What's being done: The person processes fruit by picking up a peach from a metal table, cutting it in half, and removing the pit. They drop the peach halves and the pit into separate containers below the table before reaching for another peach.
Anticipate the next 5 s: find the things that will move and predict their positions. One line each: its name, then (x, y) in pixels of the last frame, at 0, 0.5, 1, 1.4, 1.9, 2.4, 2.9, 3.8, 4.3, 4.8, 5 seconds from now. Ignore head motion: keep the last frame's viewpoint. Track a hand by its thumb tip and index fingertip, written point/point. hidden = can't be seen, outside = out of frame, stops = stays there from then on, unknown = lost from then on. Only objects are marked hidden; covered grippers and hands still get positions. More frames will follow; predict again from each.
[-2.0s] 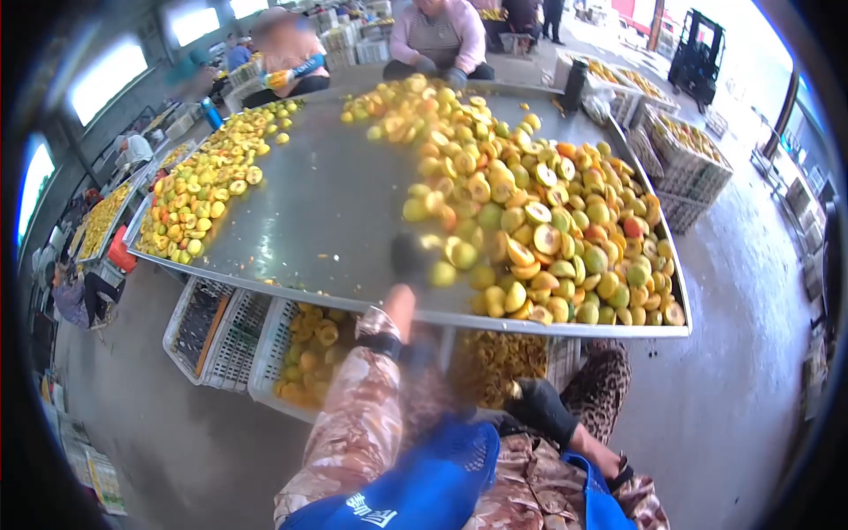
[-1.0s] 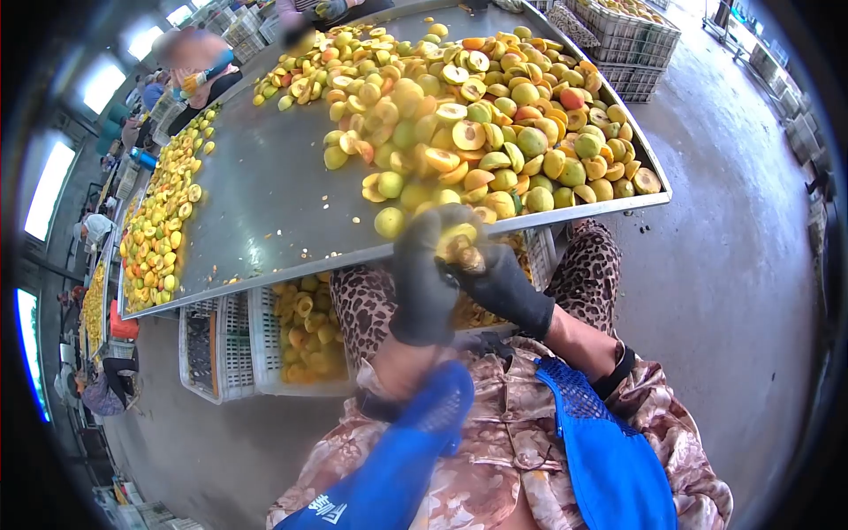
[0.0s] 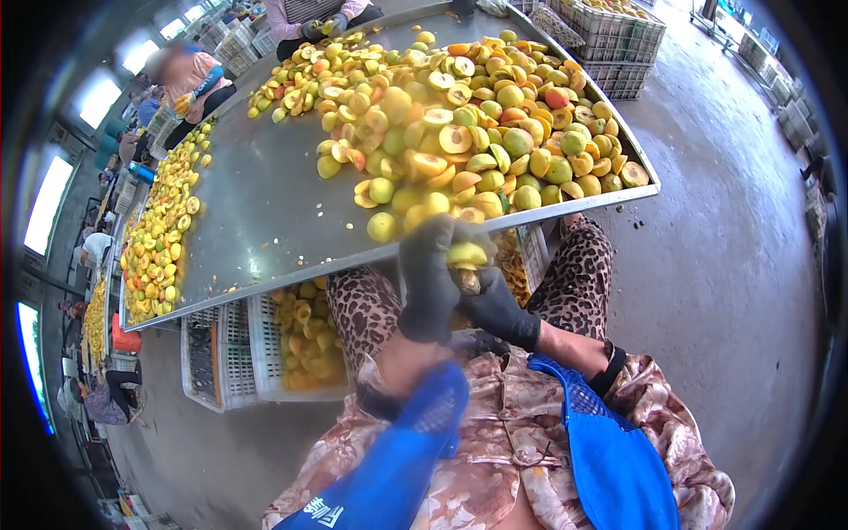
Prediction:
small pitting knife: (468, 280) (456, 301) (458, 303) (467, 299) (456, 282) (475, 271) (469, 302) (470, 278) (470, 258) (470, 299) (466, 301)
yellow-green peach half: (465, 254) (442, 267) hidden hidden hidden hidden hidden hidden hidden hidden hidden
orange-yellow peach half: (364, 193) (364, 193) (364, 193) (334, 203) (414, 242) (461, 253) (474, 285) hidden hidden hidden hidden
yellow-green peach half: (383, 227) (383, 227) (383, 227) (383, 227) (383, 227) (383, 227) (383, 227) (369, 208) (452, 246) (466, 280) (463, 312)
left hand: (439, 216)/(472, 241) (408, 228)/(445, 256) (335, 207)/(327, 198) (338, 196)/(342, 188) (384, 234)/(405, 220) (451, 235)/(471, 233) (453, 238)/(482, 274) (357, 213)/(365, 198) (429, 238)/(450, 218) (448, 244)/(478, 269) (450, 266)/(470, 302)
right hand: (444, 296)/(441, 272) (447, 330)/(435, 314) (469, 313)/(473, 312) (466, 313)/(464, 302) (448, 299)/(452, 297) (454, 281)/(456, 272) (467, 338)/(455, 324) (463, 299)/(467, 295) (449, 268)/(453, 269) (456, 330)/(443, 303) (454, 341)/(448, 334)

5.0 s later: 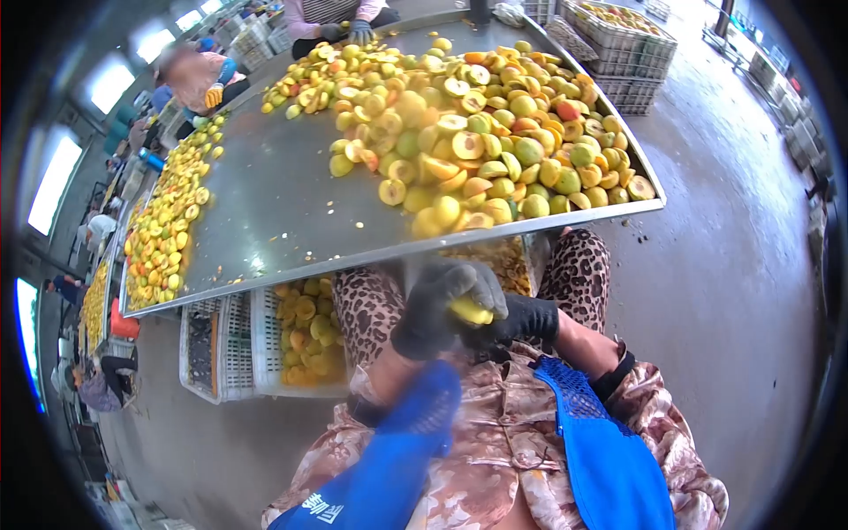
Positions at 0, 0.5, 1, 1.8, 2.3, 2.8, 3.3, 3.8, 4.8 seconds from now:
small pitting knife: (473, 302) (465, 307) (495, 324) (457, 295) (496, 269) (514, 269) (496, 279) (481, 266) (460, 315)
yellow peach half: (392, 191) (392, 191) (389, 207) (383, 239) (479, 238) (510, 248) (501, 250) (470, 235) hidden
left hand: (463, 263)/(479, 300) (275, 277)/(279, 269) (401, 181)/(386, 180) (380, 235)/(380, 214) (460, 223)/(483, 209) (498, 224)/(518, 223) (495, 212)/(514, 212) (450, 200)/(468, 198) (400, 217)/(406, 196)
right hand: (461, 340)/(454, 333) (467, 322)/(474, 315) (501, 343)/(506, 337) (464, 313)/(471, 307) (484, 276)/(486, 281) (495, 271)/(493, 274) (476, 285)/(473, 279) (453, 281)/(453, 280) (470, 323)/(473, 319)

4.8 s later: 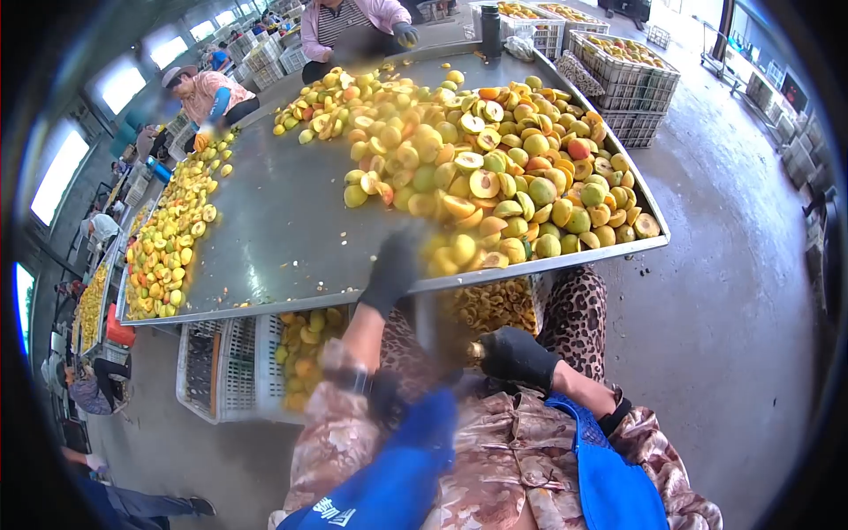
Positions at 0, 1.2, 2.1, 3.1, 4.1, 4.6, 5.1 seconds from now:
small pitting knife: (474, 351) (498, 334) (465, 352) hidden (505, 295) (500, 305) (497, 318)
yellow peach half: hidden (498, 314) (340, 316) hidden hidden hidden hidden
orange-yellow peach half: hidden hidden hidden hidden (457, 263) (494, 284) (505, 298)
left hand: (417, 254)/(424, 233) (475, 287)/(502, 299) (361, 285)/(368, 284) (444, 221)/(445, 212) (421, 252)/(452, 235) (467, 262)/(495, 266) (489, 264)/(510, 281)
right hand: (484, 359)/(487, 355) (481, 342)/(479, 335) (463, 380)/(463, 373) (564, 391)/(562, 380) (490, 305)/(489, 300) (477, 311)/(476, 300) (472, 328)/(468, 300)

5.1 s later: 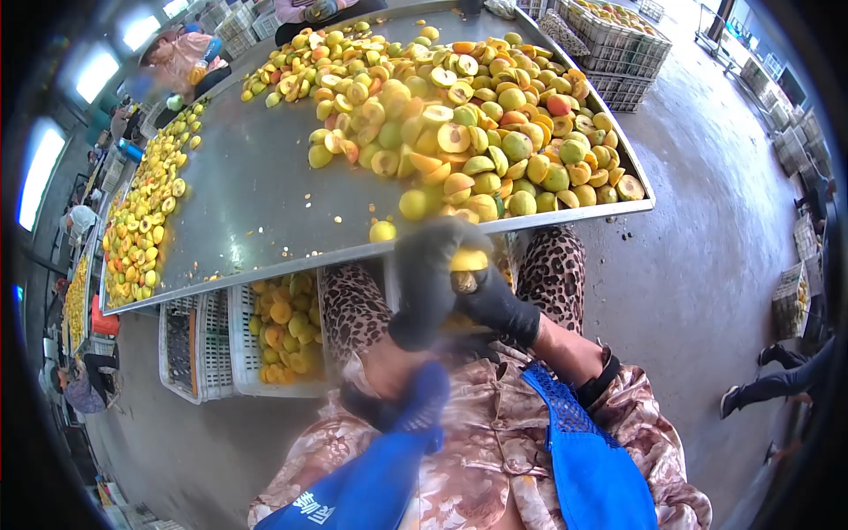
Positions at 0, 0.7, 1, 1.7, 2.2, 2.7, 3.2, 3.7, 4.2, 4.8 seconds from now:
small pitting knife: (464, 281) (438, 306) (447, 315) (459, 260) (464, 281) (460, 283) (454, 285) (439, 312) (468, 288) (464, 261)
orange-yellow peach half: (468, 260) (302, 291) hidden hidden hidden hidden hidden hidden hidden hidden
orange-yellow peach half: (415, 204) (415, 204) (415, 204) (433, 237) (444, 257) (456, 260) (455, 256) (353, 285) hidden hidden
yellow peach half: (383, 232) (383, 232) (383, 232) (383, 232) (383, 232) (383, 232) (383, 232) (383, 232) (408, 234) (452, 239)
left hand: (448, 222)/(475, 240) (264, 278)/(296, 267) (301, 255)/(302, 250) (403, 221)/(434, 211) (410, 233)/(434, 231) (428, 228)/(455, 242) (430, 231)/(453, 246) (309, 259)/(345, 269) (389, 214)/(376, 208) (423, 225)/(442, 213)
right hand: (436, 293)/(431, 261) (429, 331)/(429, 325) (464, 326)/(466, 322) (447, 272)/(449, 274) (454, 303)/(456, 299) (440, 298)/(442, 294) (431, 304)/(428, 301) (431, 335)/(433, 330) (449, 305)/(449, 308) (452, 276)/(455, 281)

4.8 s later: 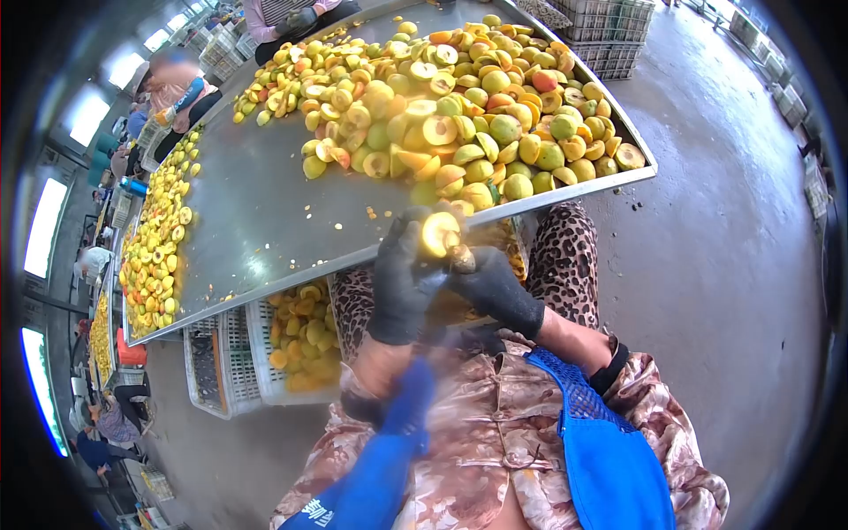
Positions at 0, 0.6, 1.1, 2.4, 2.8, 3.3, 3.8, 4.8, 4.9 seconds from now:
small pitting knife: (460, 254) (455, 261) (484, 228) (459, 272) (446, 280) (459, 285) (442, 312) (455, 257) (449, 249)
yellow peach half: (440, 235) (440, 247) (454, 241) (444, 254) (436, 253) (459, 257) (380, 279) hidden hidden
orange peach half: hidden hidden hidden hidden hidden hidden hidden (403, 212) (421, 217)
left hand: (408, 225)/(426, 209) (403, 220)/(439, 228) (423, 221)/(459, 223) (416, 230)/(436, 214) (410, 224)/(428, 214) (438, 226)/(459, 222) (347, 248)/(372, 235) (388, 211)/(404, 198) (393, 217)/(414, 204)
right hand: (449, 271)/(454, 275) (437, 275)/(440, 266) (452, 251)/(450, 231) (442, 284)/(444, 277) (432, 295)/(425, 285) (441, 301)/(433, 290) (447, 335)/(439, 326) (452, 274)/(458, 263) (445, 269)/(454, 259)

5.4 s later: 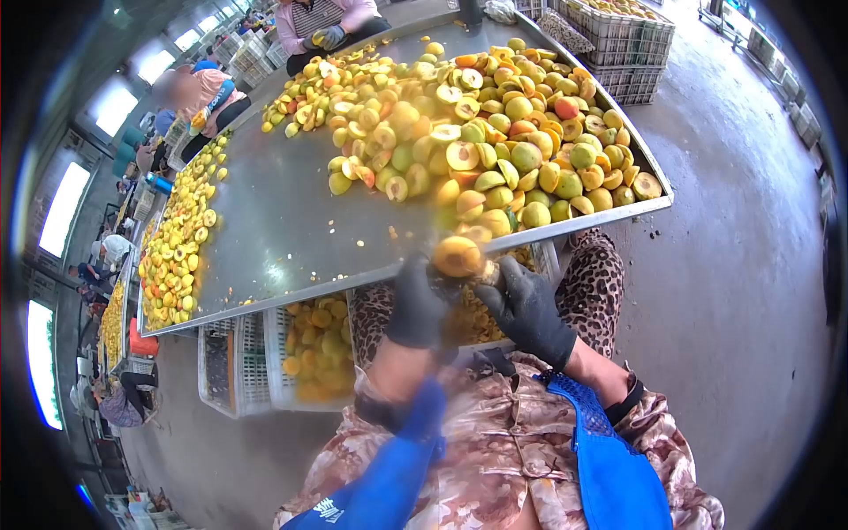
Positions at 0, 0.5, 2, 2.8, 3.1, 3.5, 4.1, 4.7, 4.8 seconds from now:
small pitting knife: (486, 272) (489, 268) (457, 323) (507, 272) (529, 250) (512, 252) (499, 267) (477, 272) (476, 272)
yellow peach half: hidden hidden hidden (413, 205) (500, 241) (485, 258) (494, 253) (459, 258) (459, 259)
left hand: (417, 235)/(445, 231) (441, 243)/(462, 227) (330, 254)/(327, 245) (411, 205)/(410, 193) (498, 249)/(502, 229) (479, 274)/(483, 252) (490, 267)/(498, 243) (428, 244)/(460, 231) (427, 244)/(460, 232)
right hand: (481, 289)/(490, 271) (481, 278)/(477, 279) (461, 335)/(473, 327) (497, 284)/(495, 275) (505, 260)/(504, 248) (498, 264)/(497, 250) (492, 268)/(504, 256) (466, 295)/(470, 267) (467, 298)/(469, 267)

